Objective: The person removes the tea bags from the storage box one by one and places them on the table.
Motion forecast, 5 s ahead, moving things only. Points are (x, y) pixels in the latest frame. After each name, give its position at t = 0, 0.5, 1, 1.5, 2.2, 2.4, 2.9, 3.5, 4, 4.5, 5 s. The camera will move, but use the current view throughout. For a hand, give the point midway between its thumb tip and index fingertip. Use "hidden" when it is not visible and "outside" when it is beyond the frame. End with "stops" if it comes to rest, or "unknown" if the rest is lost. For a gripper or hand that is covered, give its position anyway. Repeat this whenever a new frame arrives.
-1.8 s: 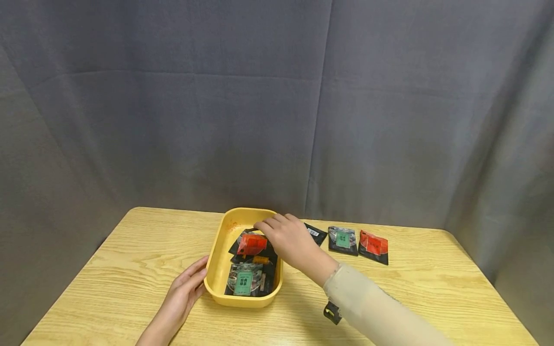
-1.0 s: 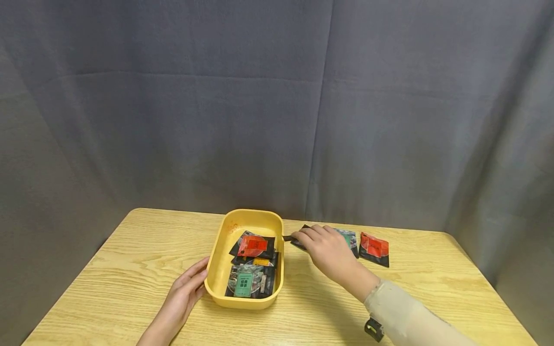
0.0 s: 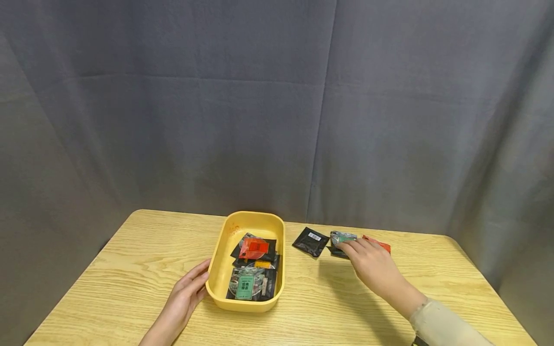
green-label tea bag: (341, 250) (365, 251) (385, 246) (399, 247) (408, 252) (406, 253) (405, 255) (405, 255) (411, 257) stops
right hand: (342, 244) (364, 247) (386, 245) (398, 243) (408, 246) (404, 251) (399, 257) (401, 257) (394, 252) (372, 245) (345, 241)

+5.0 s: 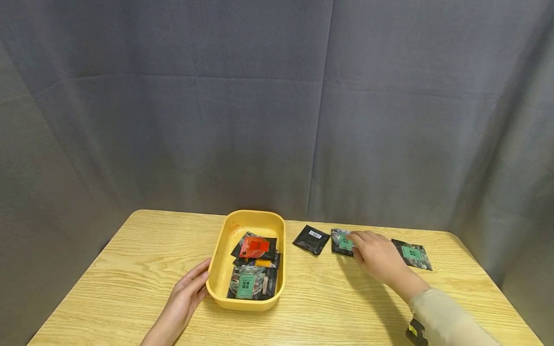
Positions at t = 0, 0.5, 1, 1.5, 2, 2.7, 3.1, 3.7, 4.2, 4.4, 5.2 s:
right hand: (346, 239) (320, 239) (295, 243) (273, 248) (259, 249) (252, 246) (253, 249) (252, 240) (255, 236) (254, 235) (265, 239)

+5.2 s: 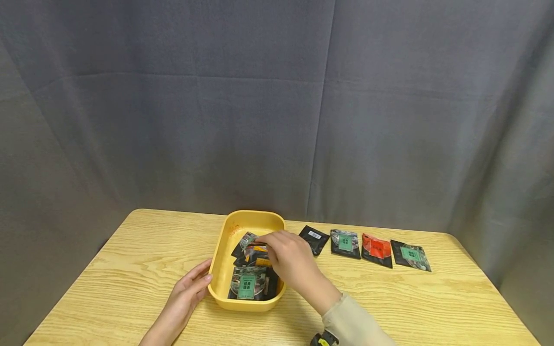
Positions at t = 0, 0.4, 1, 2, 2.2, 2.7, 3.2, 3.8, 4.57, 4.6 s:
red-label tea bag: (261, 244) (276, 244) (298, 246) (308, 264) (307, 266) (306, 271) (307, 271) (317, 269) stops
right hand: (265, 239) (281, 239) (301, 241) (311, 257) (309, 260) (307, 269) (305, 271) (302, 265) (270, 264) (268, 264)

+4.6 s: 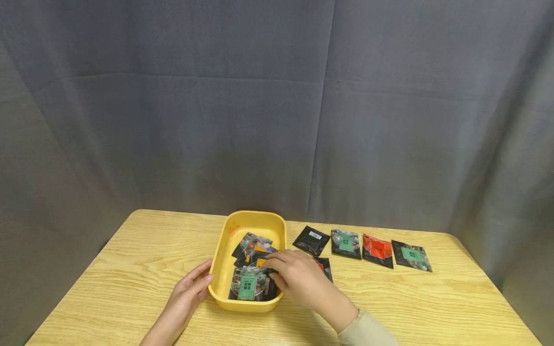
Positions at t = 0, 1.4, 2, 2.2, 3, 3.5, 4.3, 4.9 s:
green-label tea bag: (248, 284) (246, 285) (246, 284) (247, 281) (248, 278) (266, 259) (307, 247) (334, 251)
right hand: (269, 264) (246, 276) (246, 269) (247, 266) (251, 264) (272, 242) (314, 230) (342, 234)

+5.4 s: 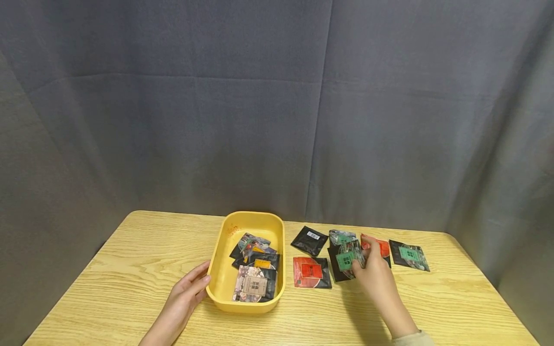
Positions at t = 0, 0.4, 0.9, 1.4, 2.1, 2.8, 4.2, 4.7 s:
green-label tea bag: (347, 260) (348, 268) (349, 273) (348, 274) (354, 275) stops
right hand: (356, 244) (356, 252) (356, 261) (354, 267) (344, 255) (313, 254) (249, 262) (249, 266)

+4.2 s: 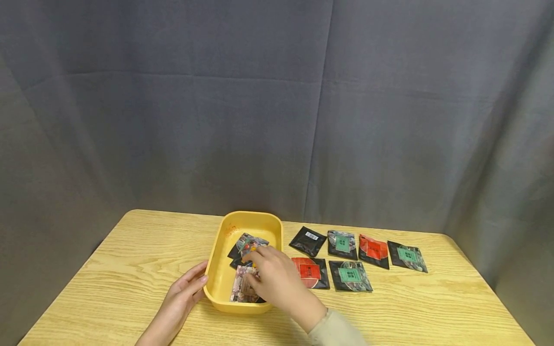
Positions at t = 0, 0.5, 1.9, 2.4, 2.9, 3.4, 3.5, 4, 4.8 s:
beige-label floral tea bag: (247, 286) (246, 286) (247, 278) (251, 266) (272, 254) (294, 250) (298, 249) (320, 251) (349, 257)
right hand: (247, 262) (247, 267) (250, 262) (257, 250) (277, 238) (301, 234) (305, 233) (325, 234) (353, 242)

